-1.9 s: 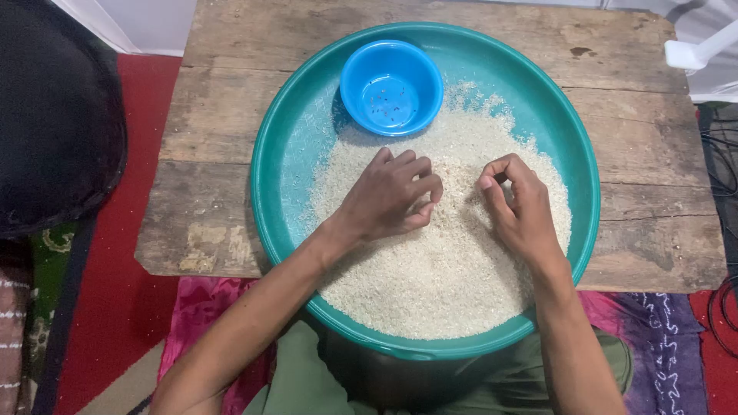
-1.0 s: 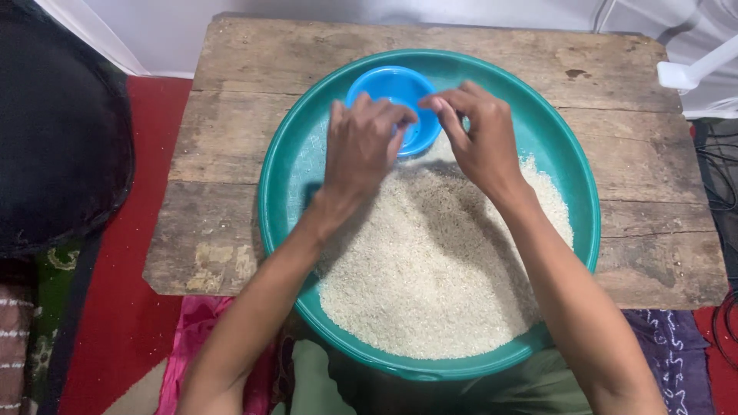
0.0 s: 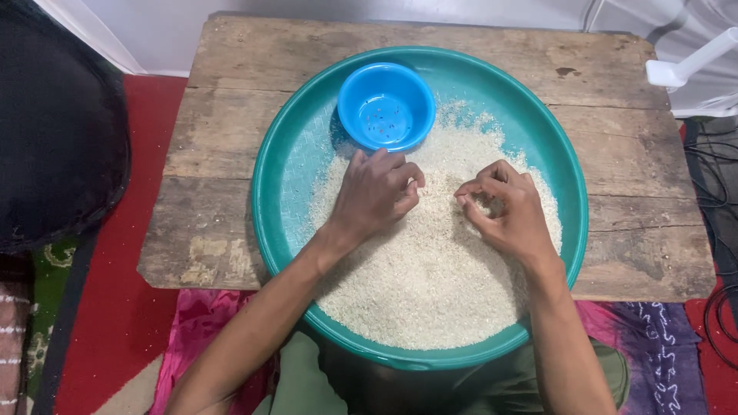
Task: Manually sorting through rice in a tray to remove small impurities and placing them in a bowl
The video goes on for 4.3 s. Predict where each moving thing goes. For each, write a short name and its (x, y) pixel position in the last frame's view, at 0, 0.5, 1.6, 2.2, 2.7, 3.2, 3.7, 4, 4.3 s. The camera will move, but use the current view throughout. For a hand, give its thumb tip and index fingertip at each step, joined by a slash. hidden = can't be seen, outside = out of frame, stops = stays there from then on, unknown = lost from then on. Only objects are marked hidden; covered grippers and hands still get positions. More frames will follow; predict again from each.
left hand: (414, 191)/(416, 186) (409, 191)/(411, 185) (423, 228)/(406, 207) (429, 196)/(429, 186) (420, 213)/(420, 204) (419, 212)/(421, 205) (422, 206)/(424, 199) stops
right hand: (461, 203)/(459, 193) (457, 199)/(449, 184) (448, 217)/(445, 193) (459, 194)/(456, 186) (442, 221)/(435, 203) (444, 222)/(437, 207) (460, 205)/(457, 191) (462, 200)/(461, 187) (464, 196)/(463, 183)

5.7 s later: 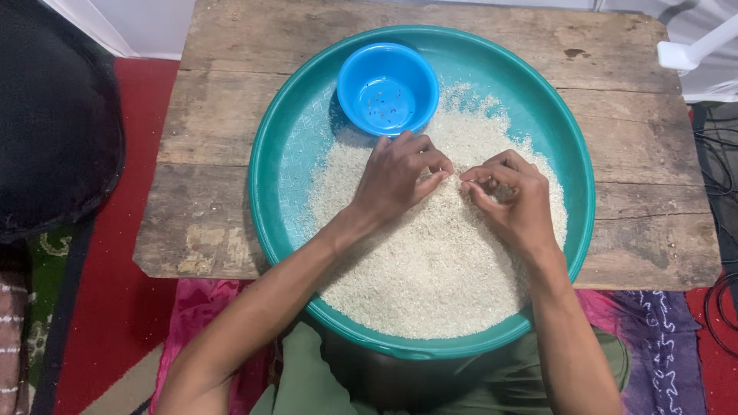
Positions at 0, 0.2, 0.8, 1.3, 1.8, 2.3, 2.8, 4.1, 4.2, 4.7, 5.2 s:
left hand: (444, 179)/(444, 171) (440, 177)/(442, 169) (436, 179)/(438, 171) (428, 176)/(429, 170) (429, 178)/(430, 173) (432, 176)/(432, 169) (430, 173)/(431, 166) (411, 190)/(398, 191) (417, 191)/(409, 196) (417, 189)/(405, 194) (419, 179)/(426, 175)
right hand: (464, 190)/(461, 173) (470, 185)/(467, 172) (471, 186)/(470, 173) (470, 183)/(466, 168) (457, 198)/(454, 182) (479, 179)/(479, 172) (476, 176)/(478, 167) (416, 210)/(417, 194) (431, 203)/(435, 192) (461, 208)/(461, 198) (489, 171)/(475, 179)

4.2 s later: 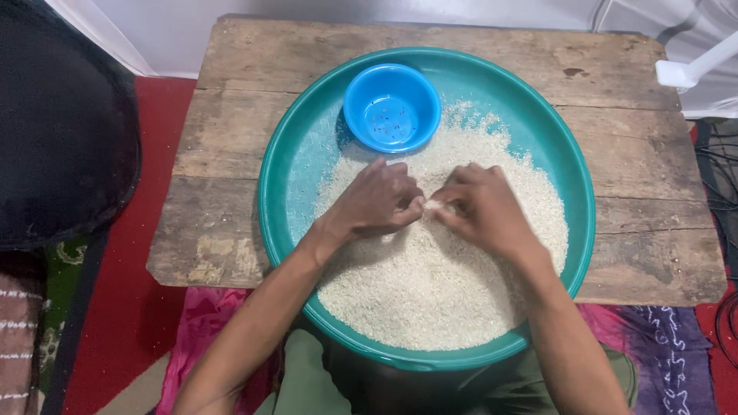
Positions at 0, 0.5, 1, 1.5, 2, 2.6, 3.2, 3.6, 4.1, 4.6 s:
left hand: (420, 205)/(412, 210) (419, 203)/(408, 208) (421, 194)/(428, 190) (418, 199)/(420, 196) (415, 209)/(408, 209) (410, 186)/(421, 179) (442, 202)/(437, 191) (442, 200)/(438, 191) (435, 185)/(433, 179) (438, 192)/(436, 188)
right hand: (433, 217)/(436, 206) (462, 222)/(462, 212) (488, 187)/(475, 194) (478, 198)/(466, 195) (451, 220)/(444, 228) (478, 191)/(464, 191) (456, 207)/(453, 189) (452, 203)/(453, 190) (472, 191)/(471, 185) (471, 197)/(472, 191)

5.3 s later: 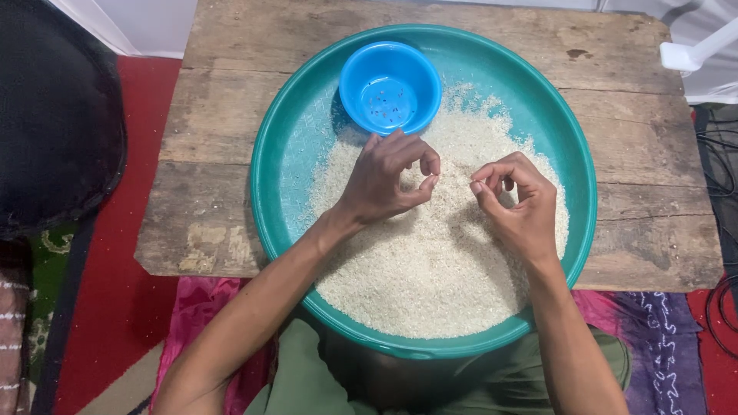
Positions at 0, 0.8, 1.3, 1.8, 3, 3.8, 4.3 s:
left hand: (432, 181)/(431, 175) (427, 179)/(427, 173) (422, 175)/(429, 174) (409, 179)/(419, 179) (419, 188)/(426, 184) (422, 194)/(427, 188) (421, 194)/(421, 191)
right hand: (475, 185)/(475, 179) (461, 203)/(455, 185) (459, 206)/(455, 186) (460, 206)/(455, 190) (461, 203)/(452, 184) (464, 198)/(460, 185) (467, 195)/(466, 186)

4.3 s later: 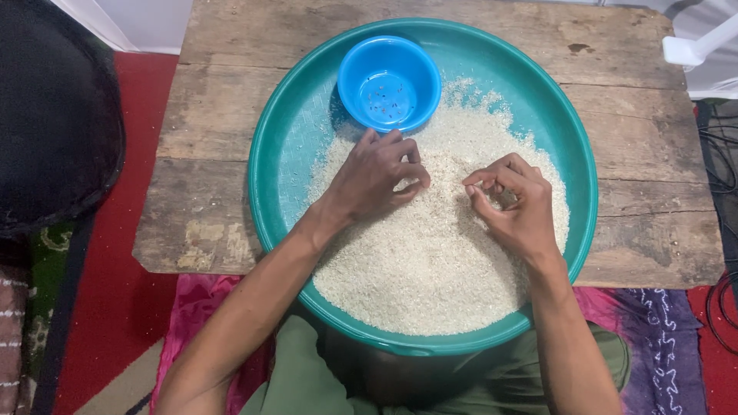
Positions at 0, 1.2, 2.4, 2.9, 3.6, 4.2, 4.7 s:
left hand: (421, 190)/(421, 187) (401, 90)/(400, 82) (405, 169)/(419, 158) (437, 185)/(444, 173) (441, 179)/(439, 172) (428, 178)/(427, 170) (428, 178)/(427, 170)
right hand: (467, 191)/(467, 182) (426, 85)/(436, 84) (494, 163)/(484, 165) (458, 194)/(457, 177) (457, 192)/(458, 177) (460, 197)/(454, 181) (462, 195)/(459, 181)

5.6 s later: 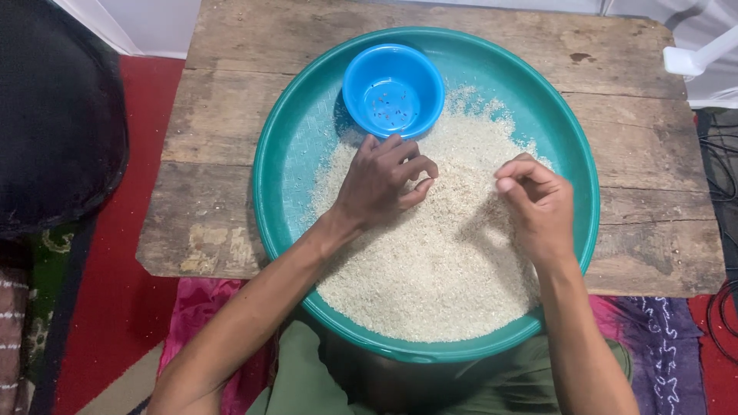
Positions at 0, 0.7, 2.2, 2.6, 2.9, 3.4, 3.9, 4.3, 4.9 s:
small dark impurity speck: (498, 179) (536, 163) hidden hidden hidden hidden hidden hidden hidden
left hand: (430, 183)/(430, 177) (432, 184)/(433, 179) (386, 84)/(383, 75) (418, 163)/(427, 154) (406, 174)/(415, 164) (408, 173)/(412, 164) (423, 191)/(419, 185) (418, 183)/(425, 178) (428, 195)/(425, 191)
right hand: (498, 182)/(498, 180) (550, 169)/(537, 170) (426, 72)/(423, 60) (461, 160)/(459, 153) (441, 195)/(432, 181) (433, 192)/(427, 180) (436, 197)/(436, 183) (475, 172)/(471, 163) (460, 184)/(454, 168)

